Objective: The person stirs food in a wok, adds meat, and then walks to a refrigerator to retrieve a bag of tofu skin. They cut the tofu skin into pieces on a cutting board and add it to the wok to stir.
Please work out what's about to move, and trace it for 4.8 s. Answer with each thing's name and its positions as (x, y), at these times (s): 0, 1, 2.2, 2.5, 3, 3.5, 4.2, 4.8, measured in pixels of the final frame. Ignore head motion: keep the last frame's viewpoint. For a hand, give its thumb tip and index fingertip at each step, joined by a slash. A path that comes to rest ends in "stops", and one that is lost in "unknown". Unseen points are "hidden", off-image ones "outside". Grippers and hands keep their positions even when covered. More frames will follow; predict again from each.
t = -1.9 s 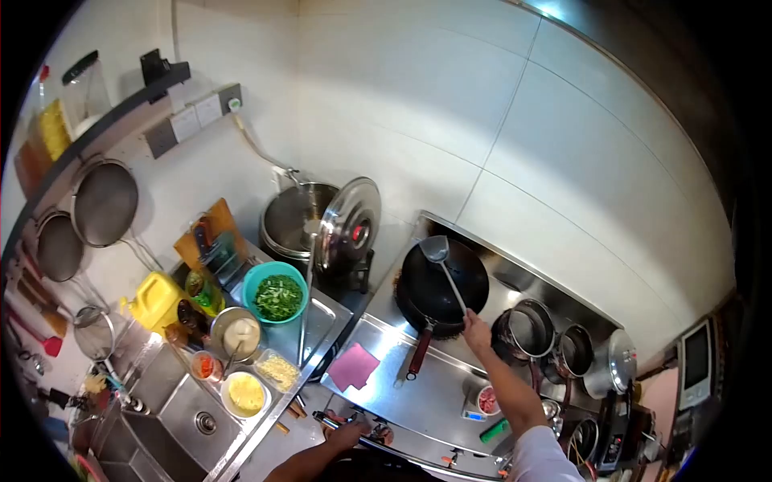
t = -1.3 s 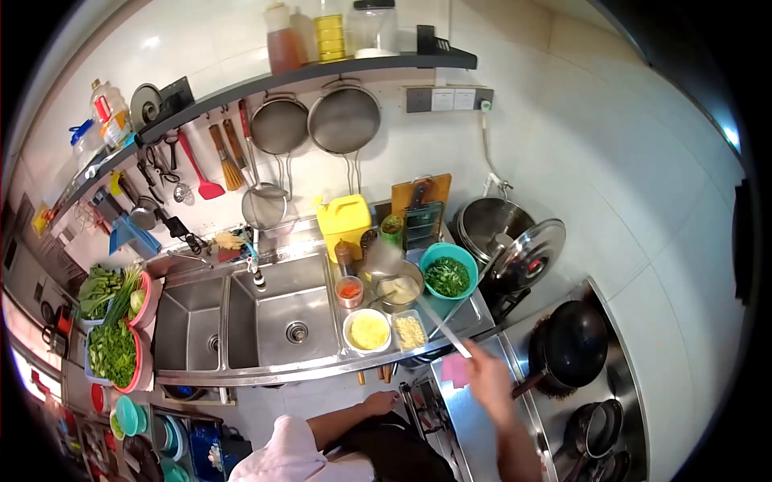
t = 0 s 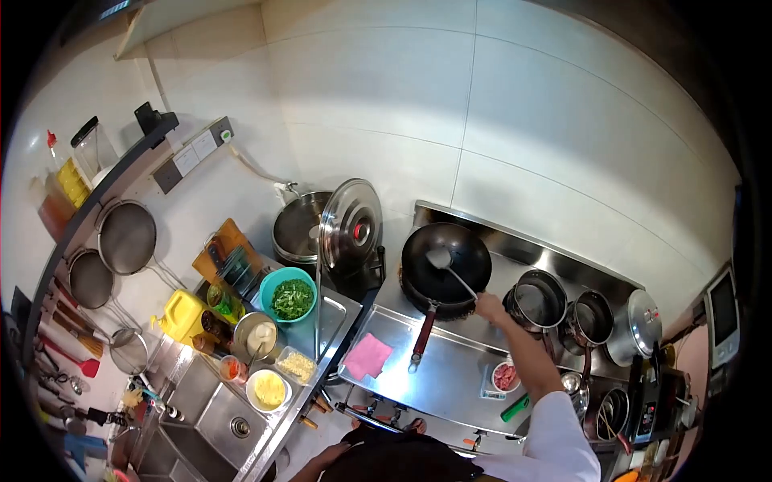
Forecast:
long metal spatula: (456, 276) (235, 396) (281, 350) (354, 321) (467, 307) (486, 300) (347, 322) (307, 330)
metal serving spoon: (255, 354) (250, 351) (236, 334) (308, 289) (441, 265) (434, 254) (300, 306) (249, 346)
lump of white lard: hidden (250, 332) (254, 322) (327, 280) (440, 270) (444, 278) stops
left hand: (351, 445)/(351, 441) (241, 358)/(240, 355) (210, 343)/(220, 341) (278, 295)/(292, 296) (438, 250)/(441, 258) (431, 244)/(433, 251) (277, 321)/(288, 318) (238, 356)/(244, 353)
right hand: (476, 300)/(477, 300) (275, 409)/(268, 397) (316, 379)/(312, 377) (387, 369)/(381, 366) (467, 366)/(472, 356) (483, 356)/(487, 347) (383, 366)/(377, 369) (343, 365)/(341, 369)

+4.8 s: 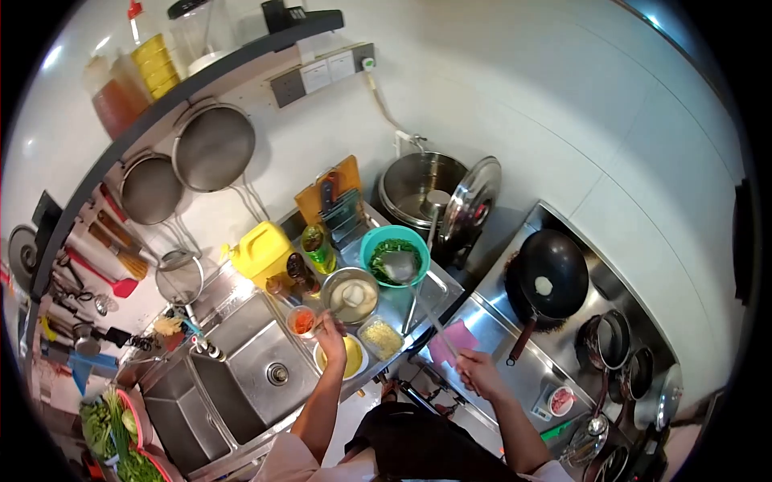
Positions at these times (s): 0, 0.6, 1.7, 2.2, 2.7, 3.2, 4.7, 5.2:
long metal spatula: (428, 312) (564, 306) (595, 321) (556, 288) (562, 322) (568, 329) (568, 315) (561, 320)
small white bowl: (561, 401) (561, 401) (561, 401) (510, 393) (485, 338) (562, 265) (495, 377) (516, 389)
raw meat slices: (561, 400) hidden (562, 399) (507, 393) (480, 337) hidden (564, 282) (563, 276)
lump of white lard: (543, 286) (545, 274) (552, 288) (545, 252) (546, 288) (550, 291) hidden hidden
left hand: (327, 316)/(333, 313) (466, 368)/(466, 369) (552, 397)/(552, 390) (497, 395)/(490, 384) (464, 338)/(464, 330) (555, 269)/(549, 249) (480, 372)/(477, 368) (501, 384)/(499, 381)
right hand: (459, 359)/(453, 362) (564, 331)/(562, 337) (611, 341)/(611, 344) (547, 319)/(542, 321) (558, 349)/(554, 357) (560, 357)/(557, 357) (564, 353)/(567, 345) (560, 359)/(562, 348)

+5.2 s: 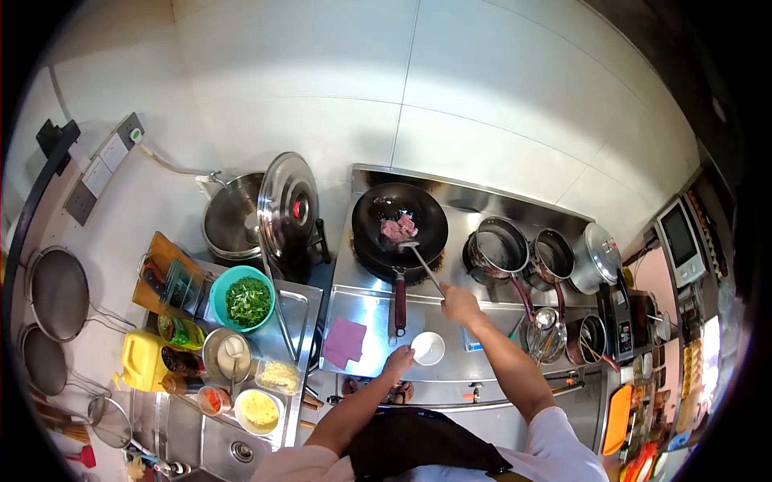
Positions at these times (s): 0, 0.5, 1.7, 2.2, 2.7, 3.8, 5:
long metal spatula: (425, 266) (421, 258) (416, 254) (421, 261) (428, 254) (421, 242) (417, 256)
raw meat slices: (398, 228) (395, 239) (394, 223) (401, 245) (398, 235) (393, 218) (389, 232)
left hand: (414, 349)/(413, 347) (343, 380)/(347, 381) (360, 366)/(363, 363) (405, 315)/(404, 316) (404, 312)/(403, 316) (356, 376)/(358, 375) (361, 372)/(364, 373)
right hand: (447, 302)/(444, 290) (446, 294)/(442, 279) (439, 286)/(434, 274) (441, 288)/(436, 275) (459, 278)/(457, 274) (442, 279)/(440, 269) (444, 291)/(443, 280)

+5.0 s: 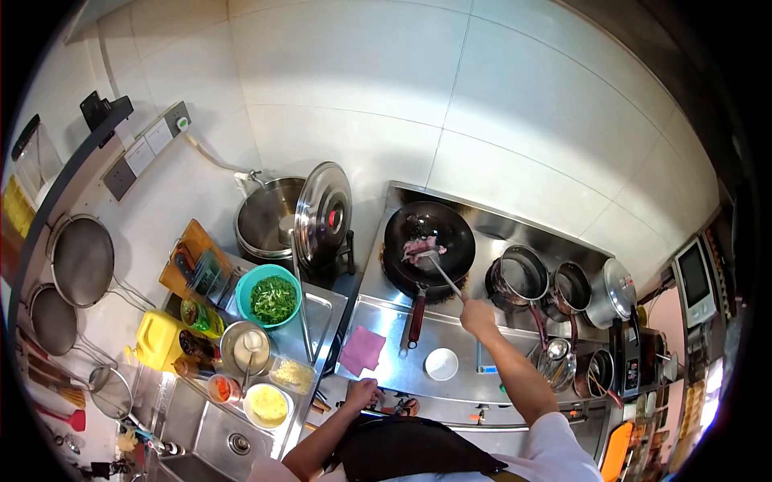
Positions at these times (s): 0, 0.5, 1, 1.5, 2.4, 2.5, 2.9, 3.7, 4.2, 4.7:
long metal spatula: (444, 275) (451, 275) (456, 266) (455, 265) (460, 290) (453, 285) (441, 274) (445, 249) (420, 283) (426, 276)
raw meat slices: (420, 249) (426, 251) (426, 251) (425, 252) (429, 255) (427, 253) (428, 240) (418, 241) (414, 258) (405, 261)
left hand: (376, 381)/(378, 382) (380, 380)/(382, 381) (387, 381)/(388, 382) (401, 351)/(407, 353) (418, 324)/(416, 330) (419, 325)/(417, 331) (395, 339)/(405, 349) (389, 412)/(388, 411) stops
right hand: (466, 310)/(465, 300) (470, 309)/(471, 301) (474, 302)/(472, 299) (473, 285)/(474, 287) (484, 318)/(485, 317) (472, 313)/(473, 312) (454, 299)/(457, 298) (450, 280)/(455, 278) (405, 325)/(410, 334) (428, 312)/(431, 318)

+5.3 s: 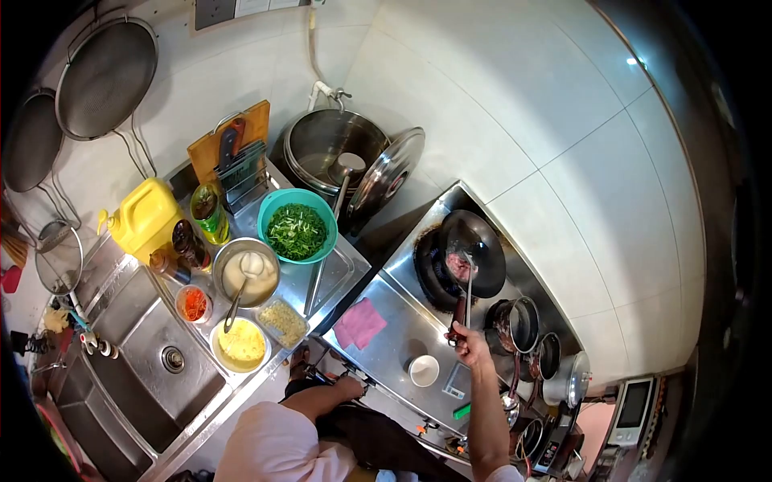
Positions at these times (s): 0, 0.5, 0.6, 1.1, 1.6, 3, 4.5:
long metal spatula: (469, 292) (467, 293) (467, 293) (459, 297) (487, 324) (485, 300) (489, 299)
black wok with red handle: (470, 255) (469, 256) (469, 255) (468, 259) (476, 262) (486, 268) (486, 268)
raw meat slices: (458, 266) (457, 266) (457, 266) (458, 268) (468, 272) (486, 273) (482, 278)
left hand: (357, 396)/(354, 393) (357, 397)/(354, 393) (356, 397)/(354, 393) (353, 397)/(351, 393) (432, 330)/(427, 337) (438, 335)/(432, 331) (440, 334)/(433, 332)
right hand: (456, 322)/(455, 330) (453, 323)/(452, 330) (453, 323)/(452, 330) (436, 329)/(435, 338) (494, 357)/(495, 358) (477, 330)/(476, 332) (485, 328)/(485, 330)

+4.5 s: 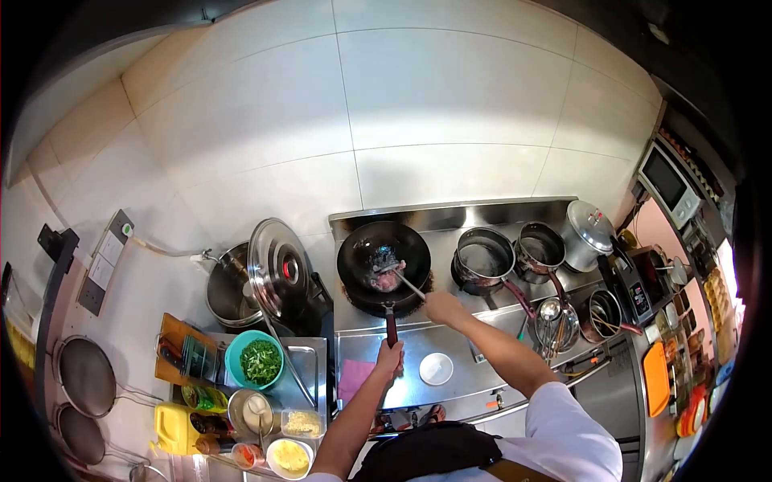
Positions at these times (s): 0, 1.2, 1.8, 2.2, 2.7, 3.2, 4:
left hand: (403, 341)/(398, 344) (402, 342)/(397, 343) (401, 343)/(396, 344) (401, 339)/(397, 342) (399, 343)/(398, 346) (398, 346)/(397, 349) (383, 361)/(393, 365)
right hand: (426, 307)/(431, 306) (440, 316)/(438, 313) (430, 312)/(432, 312) (434, 314)/(435, 313) (412, 310)/(414, 308) (414, 306)/(417, 305) (429, 324)/(433, 323)

